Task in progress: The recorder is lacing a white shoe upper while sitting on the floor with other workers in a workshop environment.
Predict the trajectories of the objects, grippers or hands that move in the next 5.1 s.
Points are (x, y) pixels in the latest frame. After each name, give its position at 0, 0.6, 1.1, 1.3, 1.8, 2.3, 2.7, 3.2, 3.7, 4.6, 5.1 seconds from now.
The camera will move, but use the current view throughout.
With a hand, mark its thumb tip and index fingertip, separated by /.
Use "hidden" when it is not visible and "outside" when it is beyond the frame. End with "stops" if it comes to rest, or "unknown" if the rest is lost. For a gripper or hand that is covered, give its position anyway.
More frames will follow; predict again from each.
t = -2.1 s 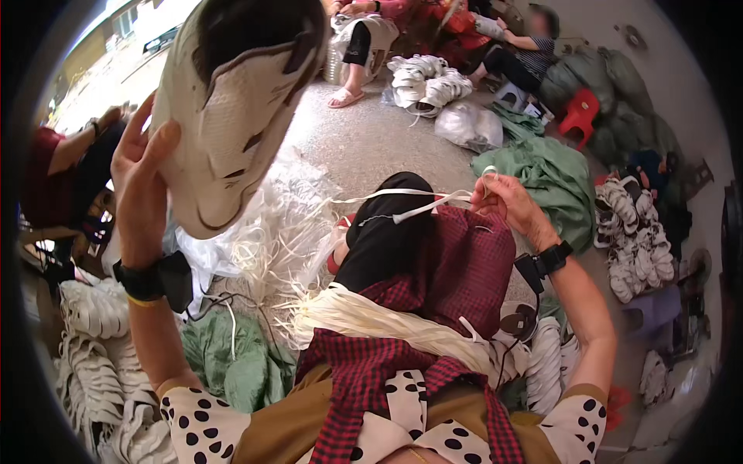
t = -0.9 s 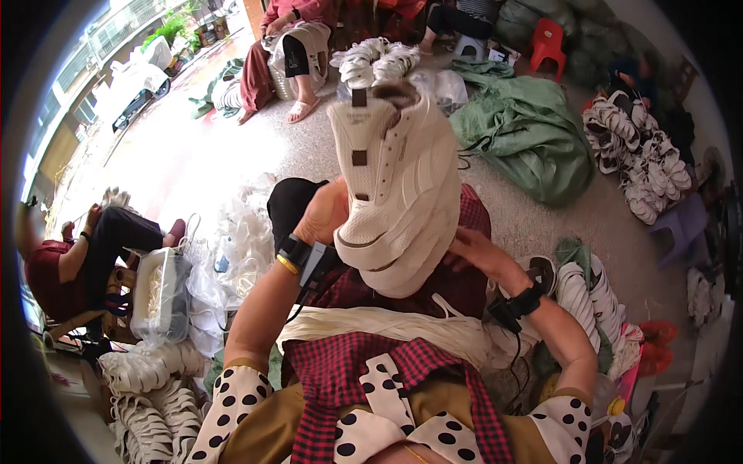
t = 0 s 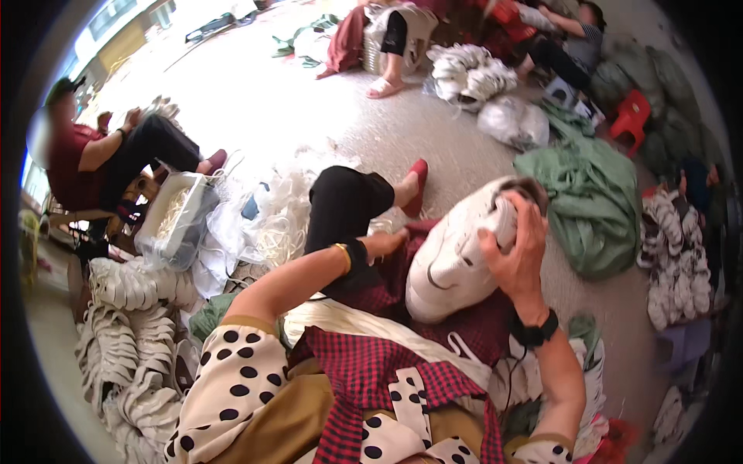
stack of white shoe uppers: (467, 246) (467, 255) (452, 248) (475, 237) (474, 255) (468, 250) (465, 259) (457, 258) stops
left hand: (406, 226)/(405, 230) (352, 80)/(353, 77) (470, 165)/(474, 153) (488, 165)/(487, 166) (462, 224)/(463, 201) (472, 231)/(455, 205) (462, 217)/(470, 207) (484, 203)/(478, 196) (477, 203)/(467, 196) (490, 204)/(495, 184) (504, 204)/(491, 183)
right hand: (480, 231)/(502, 194) (486, 228)/(504, 192) (457, 219)/(479, 180) (538, 220)/(560, 188) (486, 251)/(485, 224) (492, 240)/(484, 224) (490, 239)/(503, 204) (486, 218)/(500, 185) (475, 259)/(500, 202) (463, 252)/(510, 208) (467, 249)/(511, 211)

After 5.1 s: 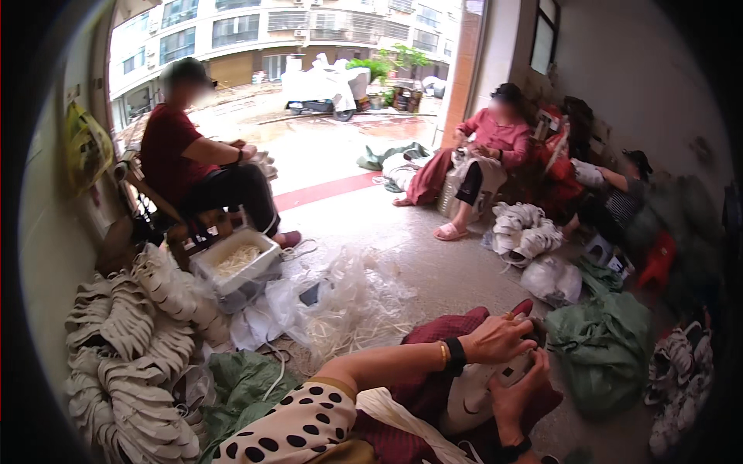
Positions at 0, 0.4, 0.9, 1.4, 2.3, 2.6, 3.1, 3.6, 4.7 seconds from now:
white shoelace: hidden hidden hidden hidden (458, 426) (468, 425) (503, 360) (500, 366) (481, 431)
left hand: (531, 347)/(525, 331) (532, 341)/(520, 334) (521, 346)/(523, 324) (487, 398)/(508, 370) (444, 414)/(449, 414) (461, 421)/(469, 416) (439, 281)/(426, 314) (458, 297)/(469, 306) (480, 430)/(473, 427)
right hand: (495, 378)/(535, 352) (501, 381)/(537, 354) (496, 376)/(538, 354) (504, 390)/(546, 362) (462, 446)/(467, 442) (477, 433)/(479, 433) (578, 425)/(575, 430) outside (492, 431)/(479, 431)

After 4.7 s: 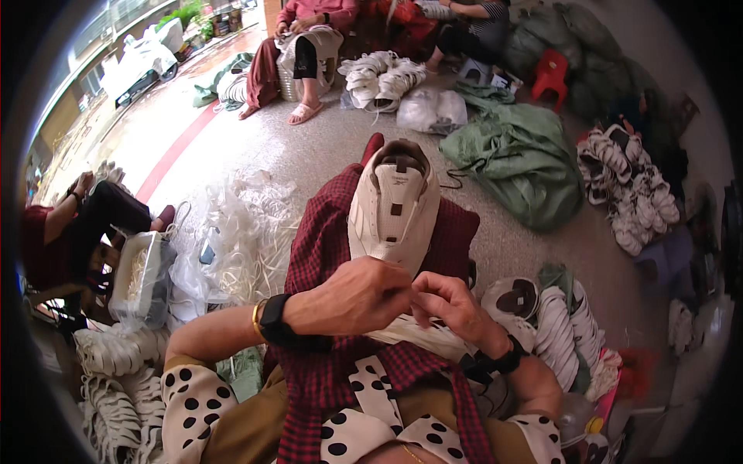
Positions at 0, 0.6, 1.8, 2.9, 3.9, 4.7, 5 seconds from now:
white shoelace: (410, 296) (401, 248) (402, 247) (396, 245) (365, 241) (389, 243) (392, 243)
left hand: (405, 296)/(396, 296) (379, 251)/(387, 239) (381, 253)/(389, 243) (377, 247)/(378, 240) (193, 204)/(193, 182) (352, 245)/(358, 237) (353, 238)/(355, 235)
right hand: (423, 290)/(410, 296) (414, 254)/(410, 249) (405, 248)/(407, 245) (403, 245)/(404, 239) (416, 248)/(421, 237) (425, 261)/(425, 248) (445, 253)/(447, 256)

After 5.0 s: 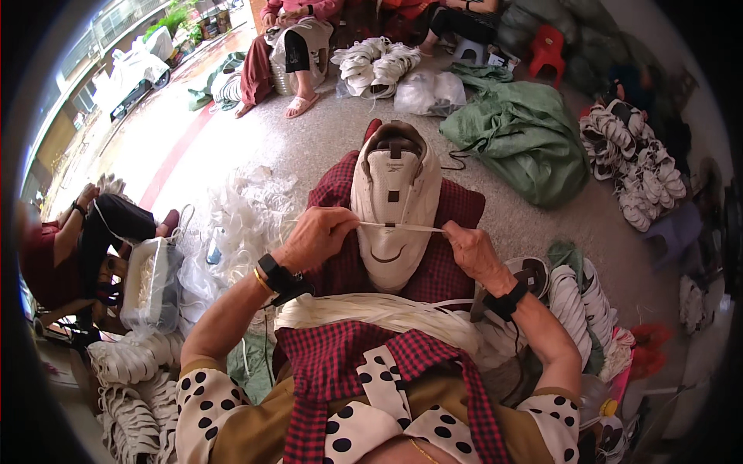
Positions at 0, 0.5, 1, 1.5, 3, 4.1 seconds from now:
white shoelace: (395, 226) (393, 225) (394, 225) (392, 226) (378, 223) (375, 229)
left hand: (354, 224)/(356, 221) (346, 222)/(349, 219) (324, 223)/(327, 221) (333, 222)/(338, 217) (187, 200)/(186, 200) (166, 295)/(166, 293)
right hand: (449, 233)/(451, 236) (447, 236)/(446, 236) (464, 235)/(462, 234) (465, 243)/(458, 217) (558, 284)/(554, 285) (579, 337)/(579, 330)

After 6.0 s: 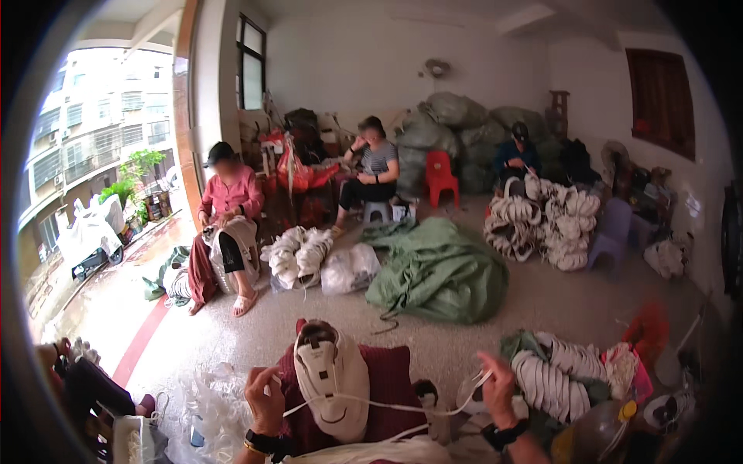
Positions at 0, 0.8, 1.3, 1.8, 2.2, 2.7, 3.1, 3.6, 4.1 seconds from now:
left hand: (271, 378)/(276, 369) (294, 384)/(295, 379) (312, 398)/(315, 393) (314, 402)/(317, 395) (314, 402)/(314, 398) (318, 394)/(318, 392) (311, 403)/(324, 388) (325, 387)/(326, 382) (323, 392)/(323, 386)
right hand: (489, 367)/(481, 355) (374, 380)/(373, 379) (354, 385)/(355, 382) (352, 388)/(354, 384) (351, 388)/(355, 385) (352, 383)/(350, 381) (351, 381)/(340, 375) (369, 386)/(359, 382) (368, 375)/(360, 376)

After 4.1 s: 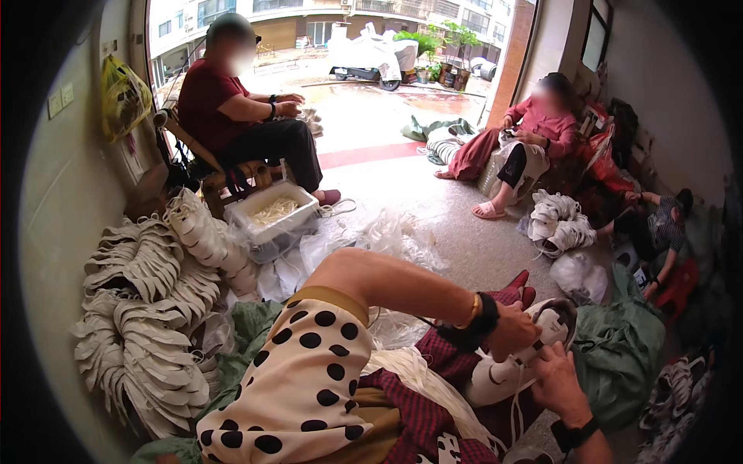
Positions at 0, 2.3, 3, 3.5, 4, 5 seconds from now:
white shoelace: (517, 371) (556, 297) (572, 311) (528, 315) (514, 322) (518, 319)
left hand: (502, 348)/(506, 343) (633, 64)/(636, 68) (660, 116)/(660, 113) (493, 360)/(496, 348) (483, 337)/(468, 339) (504, 379)/(510, 378)
right hand: (539, 374)/(535, 368) (528, 347)/(523, 335) (539, 332)/(522, 346) (533, 324)/(520, 341) stops

